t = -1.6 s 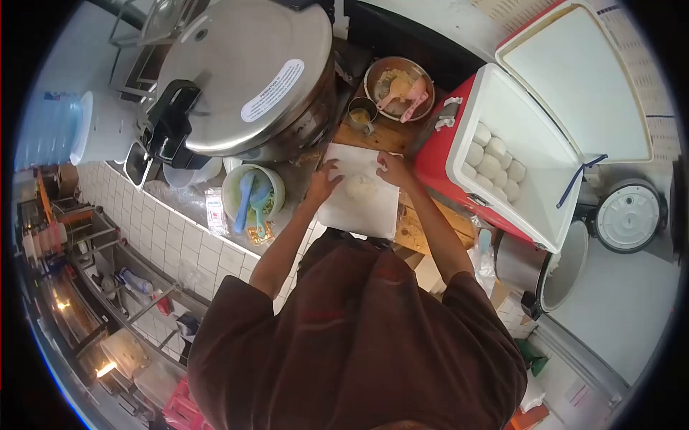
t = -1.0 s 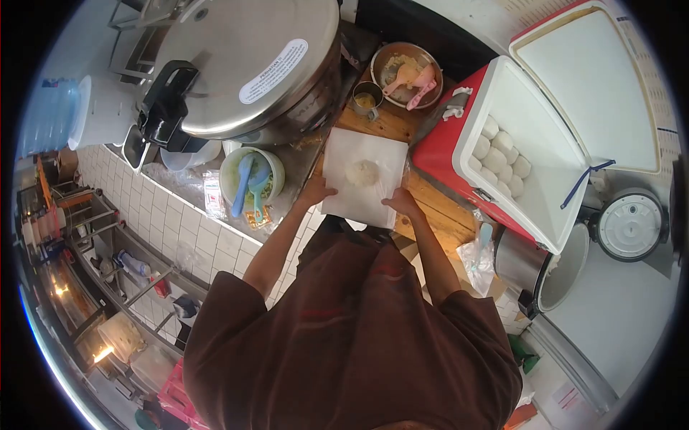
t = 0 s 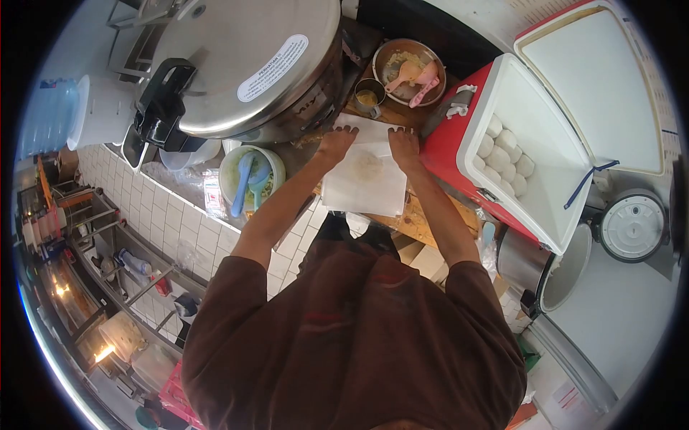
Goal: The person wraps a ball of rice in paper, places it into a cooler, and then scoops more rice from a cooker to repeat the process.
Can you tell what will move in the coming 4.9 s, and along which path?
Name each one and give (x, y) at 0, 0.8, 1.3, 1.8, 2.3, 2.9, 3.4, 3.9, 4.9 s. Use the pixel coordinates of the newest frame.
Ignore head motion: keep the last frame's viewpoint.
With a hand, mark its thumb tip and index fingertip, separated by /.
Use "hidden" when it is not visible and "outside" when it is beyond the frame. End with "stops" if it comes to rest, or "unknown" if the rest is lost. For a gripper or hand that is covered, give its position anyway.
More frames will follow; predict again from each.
left hand: (345, 143)/(354, 130) (348, 195)/(353, 185) (356, 208)/(361, 202) (354, 207)/(365, 201) (347, 204)/(354, 198) (364, 178)/(363, 172) (363, 162)/(356, 161) (353, 165)/(348, 157) (350, 171)/(351, 163)
right hand: (398, 138)/(396, 134) (389, 190)/(372, 170) (378, 191)/(371, 169) (379, 192)/(372, 170) (374, 194)/(371, 170) (367, 204)/(372, 171) (385, 170)/(391, 165) (386, 172)/(392, 167) (389, 180)/(389, 175)

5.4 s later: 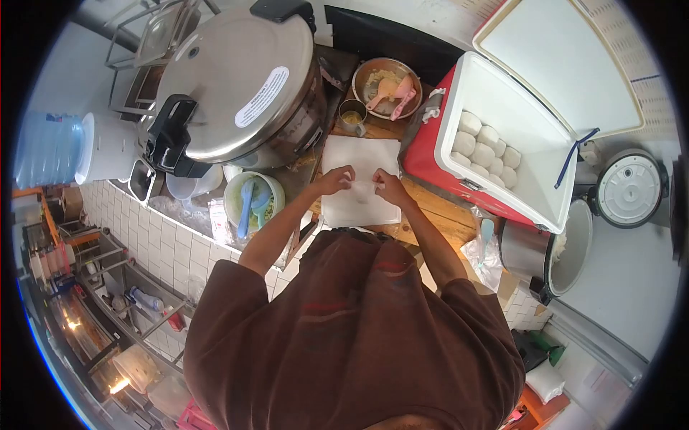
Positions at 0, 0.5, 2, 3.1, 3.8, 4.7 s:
white paper rice wrapper: (363, 185) (378, 181) (504, 166) stops
teal rice scoop: hidden hidden (538, 251) (573, 239) (374, 187) (410, 192)
ball of white rice: hidden hidden (537, 246) (574, 235) (368, 184) (358, 180)
left hand: (352, 190)/(354, 179) (383, 188)/(378, 175) (513, 171)/(517, 160) (473, 256)/(473, 252) (358, 216)/(340, 178) (362, 220)/(335, 181)
right hand: (379, 190)/(377, 180) (397, 190)/(402, 183) (550, 264)/(553, 256) (572, 257)/(567, 255) (386, 200)/(381, 196) (419, 217)/(429, 198)

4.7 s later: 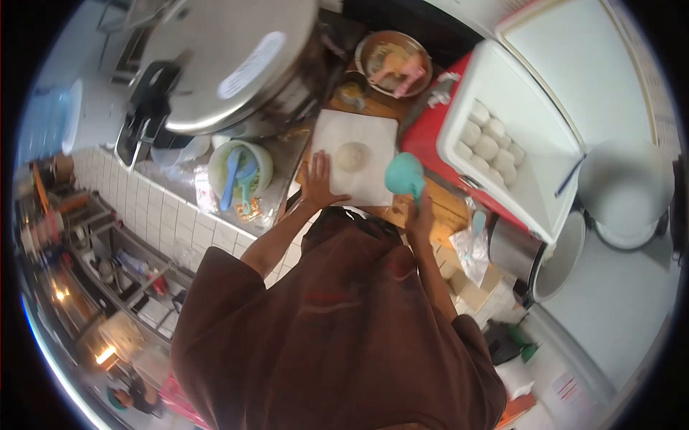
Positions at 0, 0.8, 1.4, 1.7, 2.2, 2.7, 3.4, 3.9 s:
teal rice scoop: (405, 175) (559, 230) (529, 239) (549, 235) (528, 238) (541, 238) (527, 240) hidden
ball of white rice: hidden hidden hidden hidden hidden (540, 233) (526, 233) hidden
left hand: (351, 198)/(327, 155) (541, 255)/(530, 239) (541, 251)/(531, 238) (543, 254)/(532, 244) (539, 253)/(532, 239) (537, 252)/(530, 237) (521, 255)/(514, 252) (370, 208)/(366, 202)
right hand: (411, 203)/(424, 186) (561, 248)/(560, 249) (538, 256)/(537, 254) (549, 260)/(553, 256) (533, 259)/(533, 257) (549, 255)/(542, 255) (534, 255)/(533, 254) (375, 155)/(375, 147)

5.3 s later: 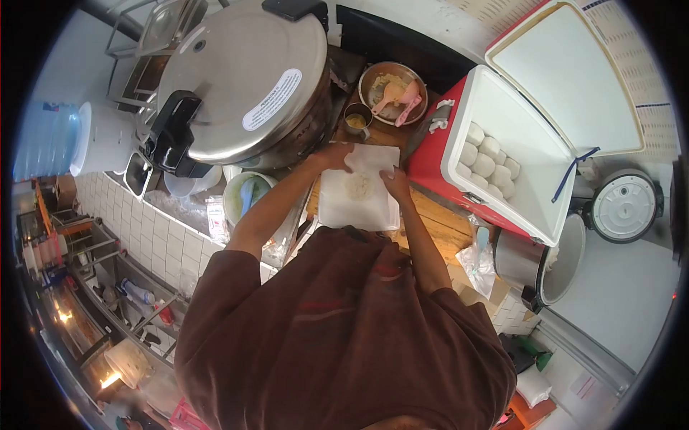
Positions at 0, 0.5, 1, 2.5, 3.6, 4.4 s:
white paper rice wrapper: (360, 186) (360, 187) (360, 188) (359, 206) (359, 197) (359, 191)
left hand: (350, 163)/(348, 155) (340, 205)/(328, 199) (346, 166)/(337, 150) (350, 232)/(356, 224) (348, 199)/(347, 192) (344, 189)/(341, 181)
right hand: (381, 171)/(393, 163) (379, 210)/(385, 207) (382, 169)/(392, 158) (363, 226)/(359, 202) (367, 194)/(372, 194) (379, 189)/(382, 185)

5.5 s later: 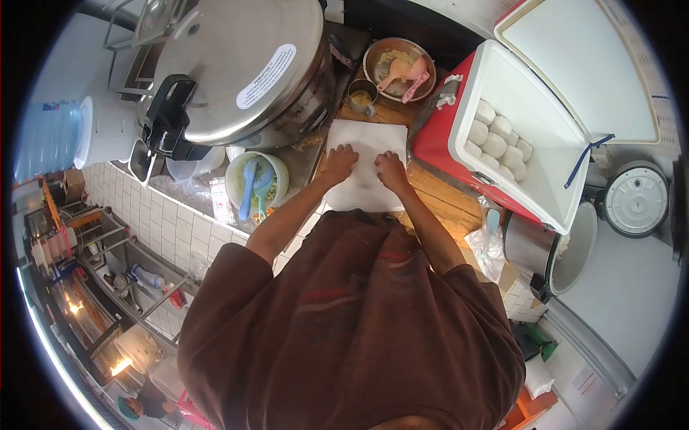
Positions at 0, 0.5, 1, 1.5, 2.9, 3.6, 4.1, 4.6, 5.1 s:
white paper rice wrapper: (365, 171) (385, 190) (446, 189) (494, 236) (519, 140) stops
teal rice scoop: hidden hidden hidden (594, 262) (549, 244) (547, 235) (568, 241) (369, 167) (358, 167)
ball of white rice: hidden hidden hidden hidden (545, 236) (544, 228) (569, 236) (503, 208) (430, 182)
left hand: (349, 168)/(350, 157) (375, 187)/(380, 176) (476, 219)/(472, 188) (536, 279)/(547, 237) (544, 163)/(547, 153) (545, 238)/(555, 226) (373, 196)/(357, 165) (367, 200)/(342, 166) (368, 202)/(339, 167)
right hand: (383, 171)/(381, 160) (406, 198)/(408, 187) (492, 192)/(480, 189) (553, 221)/(532, 195) (551, 265)/(553, 262) (548, 250)/(543, 249) (559, 260)/(556, 249) (385, 179)/(388, 163) (386, 186)/(373, 166)

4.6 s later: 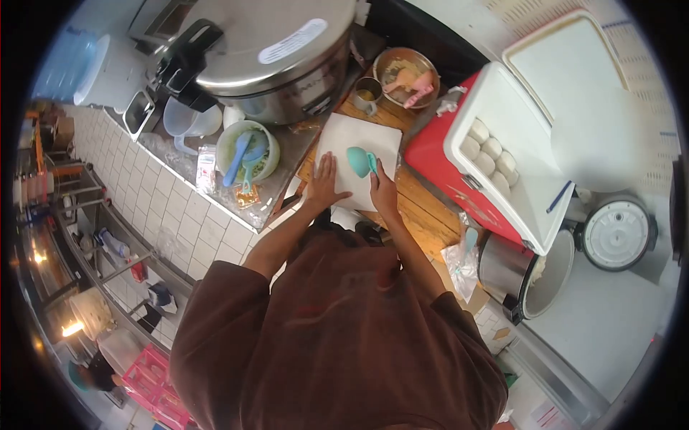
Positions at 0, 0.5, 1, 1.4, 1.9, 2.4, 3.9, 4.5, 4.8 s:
teal rice scoop: (361, 161) (351, 159) (552, 299) (541, 268) (529, 253) (533, 252) (517, 255) (533, 284) (533, 284)
ball of white rice: (486, 218) (416, 185) (356, 159) stops
left hand: (352, 194)/(334, 156) (352, 196)/(331, 157) (420, 232)/(415, 232) (536, 272)/(524, 251) (537, 267)/(525, 255) (536, 269)/(526, 255) (534, 271)/(524, 257) (402, 215)/(397, 210) (347, 216)/(341, 208)
right hand: (374, 176)/(379, 161) (373, 184)/(365, 161) (541, 308)/(549, 310) (544, 284)/(544, 285) (535, 271)/(533, 270) (537, 273)/(537, 271) (526, 274)/(521, 279) (434, 196)/(432, 196) (380, 141)/(386, 132)

